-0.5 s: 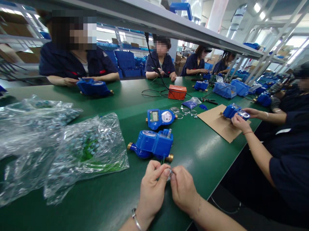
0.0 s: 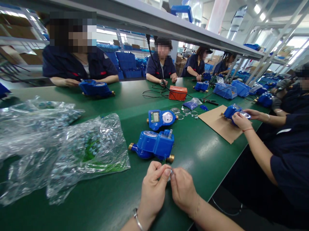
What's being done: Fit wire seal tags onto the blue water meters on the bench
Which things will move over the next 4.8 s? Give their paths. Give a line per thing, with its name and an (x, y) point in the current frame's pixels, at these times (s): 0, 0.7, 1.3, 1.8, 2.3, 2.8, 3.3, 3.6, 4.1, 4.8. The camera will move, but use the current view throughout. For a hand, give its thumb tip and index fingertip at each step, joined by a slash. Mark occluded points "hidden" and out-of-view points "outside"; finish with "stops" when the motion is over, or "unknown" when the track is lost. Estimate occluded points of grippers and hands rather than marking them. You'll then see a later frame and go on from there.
seal tag with green wire: (171, 173) (168, 178) (166, 175) (165, 172) (166, 171) (166, 170) (164, 167) (163, 168) (164, 167) (162, 163)
left hand: (169, 170)/(173, 173) (167, 169)/(169, 183) (167, 166)/(169, 179) (166, 165)/(167, 177) (166, 163)/(167, 175) (166, 161)/(167, 173) (164, 159)/(165, 172) (164, 158)/(165, 172) (164, 158)/(165, 169) (166, 156)/(165, 167)
right hand: (172, 176)/(169, 182) (171, 181)/(170, 186) (168, 179)/(166, 177) (168, 172)/(165, 181) (167, 173)/(166, 177) (169, 168)/(165, 178) (166, 167)/(165, 176) (165, 171)/(164, 171) (166, 163)/(164, 174) (166, 170)/(163, 167)

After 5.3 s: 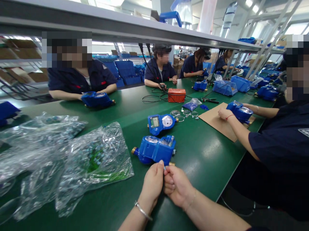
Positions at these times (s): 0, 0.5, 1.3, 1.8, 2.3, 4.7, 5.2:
blue water meter: (155, 150) (155, 150) (156, 152) (147, 168) (138, 207) outside outside
seal tag with green wire: (165, 168) (164, 168) (162, 169) (127, 199) outside hidden hidden
left hand: (165, 161)/(166, 172) (162, 163)/(165, 175) (150, 171)/(143, 163) unknown
right hand: (167, 167)/(166, 175) (166, 166)/(164, 176) (176, 145)/(172, 139) (153, 161)/(153, 148) (139, 203)/(140, 184) outside (142, 133)/(147, 123)

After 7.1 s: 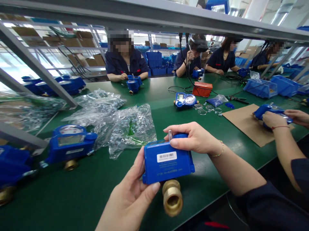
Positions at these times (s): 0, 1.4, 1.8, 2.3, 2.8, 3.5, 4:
blue water meter: (168, 164) (173, 151) (171, 153) (177, 147) (155, 138) (158, 137) (158, 137)
seal tag with green wire: hidden hidden hidden (111, 102) (108, 146) (119, 172) hidden
left hand: (158, 183)/(143, 149) (161, 162)/(161, 151) (130, 127)/(127, 126) (112, 100)/(111, 99) (106, 146)/(113, 141) (111, 180)/(119, 174) unknown
right hand: (170, 146)/(163, 134) (181, 165)/(175, 150) (179, 169)/(176, 151) (187, 153)/(185, 147) (154, 140)/(150, 137) (142, 173)/(143, 171) (186, 165)/(184, 157)

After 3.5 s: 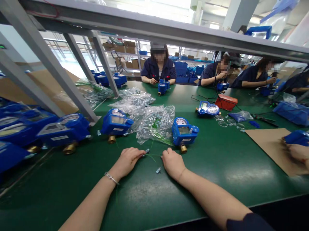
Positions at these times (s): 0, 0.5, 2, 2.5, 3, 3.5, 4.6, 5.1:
seal tag with green wire: (147, 151) hidden (225, 163) hidden hidden hidden hidden hidden
seal tag with green wire: (158, 171) hidden (147, 157) stops
right hand: (164, 159)/(165, 157) (203, 164)/(203, 156) (205, 163)/(205, 160) (210, 161)/(209, 163) (206, 157)/(203, 152) (200, 142)/(199, 142) (195, 156)/(194, 150) unknown

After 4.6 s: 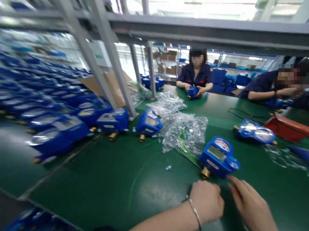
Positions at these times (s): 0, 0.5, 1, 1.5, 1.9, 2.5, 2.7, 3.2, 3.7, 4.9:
seal tag with green wire: hidden hidden hidden (234, 184) (233, 186) (233, 187) (232, 186) (231, 186) (228, 185) (226, 184)

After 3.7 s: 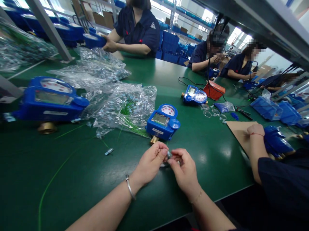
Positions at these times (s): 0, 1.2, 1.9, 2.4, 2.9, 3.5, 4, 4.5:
left hand: (168, 149)/(168, 152) (167, 151)/(169, 154) (167, 148)/(168, 148) (169, 147)/(166, 158) (169, 146)/(165, 158) (170, 147)/(166, 158) (170, 143)/(166, 155) (170, 142)/(166, 153)
right hand: (170, 161)/(172, 155) (169, 155)/(164, 166) (170, 151)/(169, 161) (171, 158)/(173, 161) (169, 158)/(169, 161) (170, 153)/(168, 160) (171, 148)/(170, 157) (171, 148)/(167, 156)

